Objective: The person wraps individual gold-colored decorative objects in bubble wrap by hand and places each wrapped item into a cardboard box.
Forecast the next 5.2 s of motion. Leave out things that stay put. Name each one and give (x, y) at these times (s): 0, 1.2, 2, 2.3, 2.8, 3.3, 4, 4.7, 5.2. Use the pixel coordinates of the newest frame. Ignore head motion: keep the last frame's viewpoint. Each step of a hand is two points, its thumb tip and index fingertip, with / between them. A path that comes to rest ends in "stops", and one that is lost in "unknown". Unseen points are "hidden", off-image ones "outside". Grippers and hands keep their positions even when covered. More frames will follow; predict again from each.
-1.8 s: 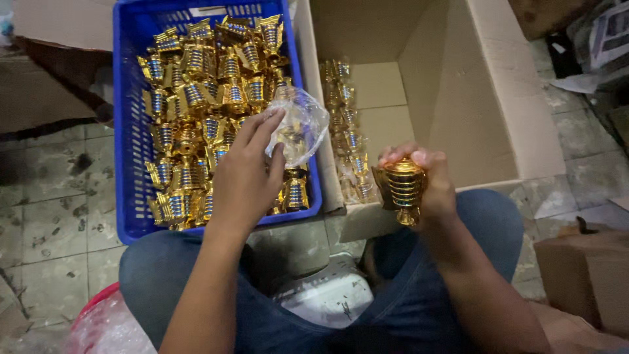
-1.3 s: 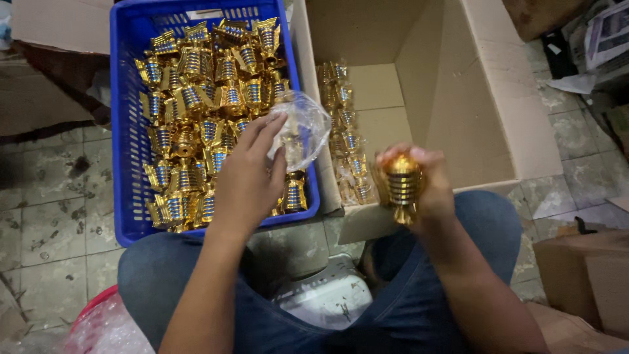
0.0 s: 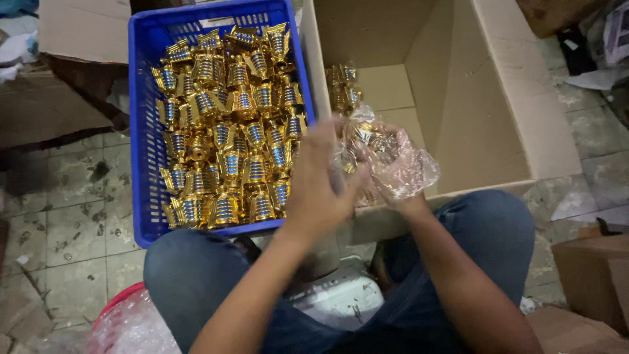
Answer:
gold trophy cup with blue stripes: (369, 152) (344, 170) (321, 145) (336, 159) (337, 156) (338, 173) (342, 187) (352, 224) (329, 210)
clear plastic bag: (387, 159) (376, 168) (334, 120) (352, 129) (349, 142) (349, 161) (366, 164) (380, 210) (356, 184)
left hand: (369, 175)/(346, 123) (357, 161)/(340, 147) (304, 129)/(302, 119) (335, 144)/(329, 129) (343, 168)/(326, 125) (348, 179)/(344, 165) (358, 185)/(347, 170) (380, 220)/(365, 209) (350, 200)/(346, 185)
right hand: (355, 145)/(377, 122) (362, 181)/(366, 156) (369, 165)/(368, 153) (353, 171)/(359, 144) (361, 177)/(368, 154) (417, 142)/(402, 125) (430, 126)/(425, 117) (372, 171)/(372, 162) (381, 176)/(376, 157)

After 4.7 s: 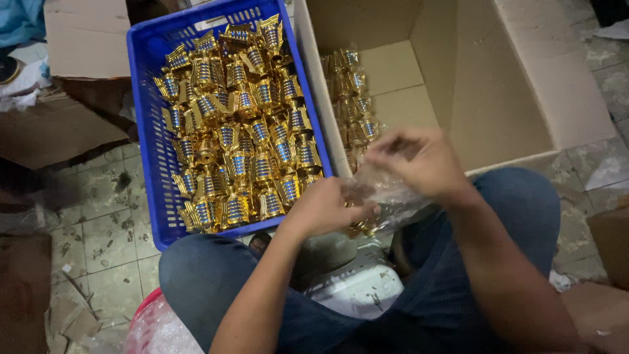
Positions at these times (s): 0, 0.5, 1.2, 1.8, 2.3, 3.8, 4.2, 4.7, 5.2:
gold trophy cup with blue stripes: (356, 216) (331, 204) (320, 194) (347, 164) (374, 168) (323, 156) (346, 153) (351, 180) (346, 188)
clear plastic bag: (383, 200) (357, 175) (338, 169) (361, 142) (378, 148) (323, 149) (347, 153) (349, 168) (342, 169)
left hand: (383, 210)/(369, 199) (350, 192)/(348, 177) (323, 172)/(323, 175) (342, 152)/(344, 147) (365, 165)/(368, 138) (282, 144)/(297, 128) (350, 175)/(362, 179) (344, 175)/(347, 187) (337, 164)/(337, 183)
right hand: (372, 161)/(371, 151) (380, 164)/(376, 146) (381, 151)/(356, 139) (403, 132)/(390, 114) (406, 121)/(395, 115) (348, 144)/(344, 144) (362, 167)/(361, 179) (356, 174)/(344, 155) (351, 158)/(353, 133)

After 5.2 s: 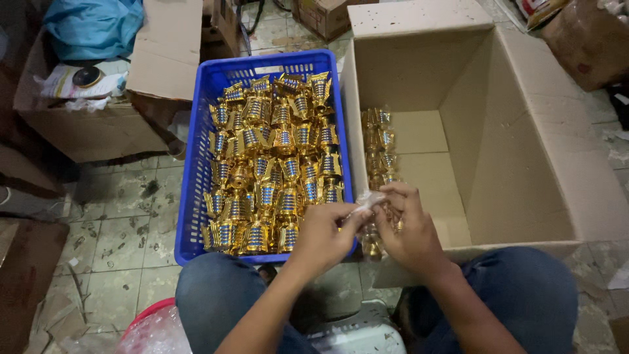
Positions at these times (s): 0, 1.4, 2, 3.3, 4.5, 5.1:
gold trophy cup with blue stripes: (370, 237) (364, 213) (369, 216) (376, 213) (360, 230) (368, 236)
clear plastic bag: (369, 218) (364, 203) (367, 210) (374, 207) (358, 222) (365, 226)
left hand: (365, 213)/(363, 231) (355, 201)/(358, 192) (359, 203)/(361, 202) (340, 187)/(342, 197) (333, 189)/(335, 200) (335, 188)/(342, 206)
right hand: (377, 210)/(383, 188) (369, 204)/(365, 185) (378, 208)/(378, 194) (398, 199)/(401, 204) (385, 219)/(369, 219) (384, 216)/(375, 211)

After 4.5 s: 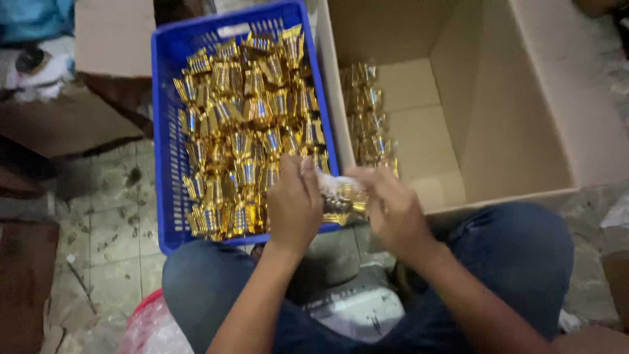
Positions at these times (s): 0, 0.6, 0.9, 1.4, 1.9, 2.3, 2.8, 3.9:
gold trophy cup with blue stripes: (342, 204) (352, 208) (363, 199) (360, 187) (384, 163) (392, 172) (360, 168) (440, 185)
clear plastic bag: (340, 196) (348, 199) (359, 191) (356, 185) (382, 158) (399, 162) (358, 166) (441, 184)
left hand: (308, 163)/(314, 174) (311, 162)/(322, 179) (313, 162)/(329, 176) (318, 164)/(332, 176) (331, 167)/(340, 174) (361, 193)/(368, 188) (350, 184)/(338, 160) (360, 211)/(359, 194)
right hand: (368, 189)/(351, 191) (367, 186)/(358, 181) (383, 167)/(382, 151) (384, 168)/(373, 155) (352, 173)/(371, 152) (379, 172)/(380, 156) (361, 199)/(361, 115) (433, 182)/(432, 172)

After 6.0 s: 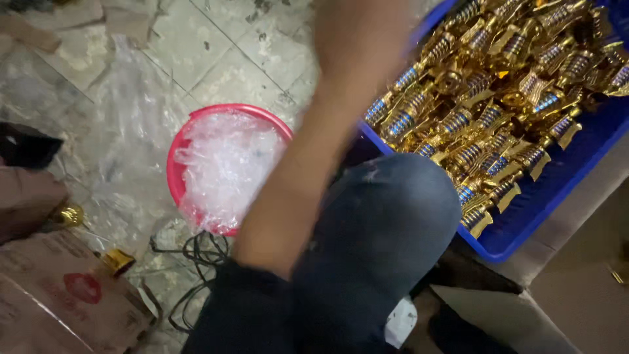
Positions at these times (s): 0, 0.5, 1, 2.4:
left hand: (392, 20)/(396, 25) (298, 109)/(294, 108) (604, 80)/outside (628, 281)/outside

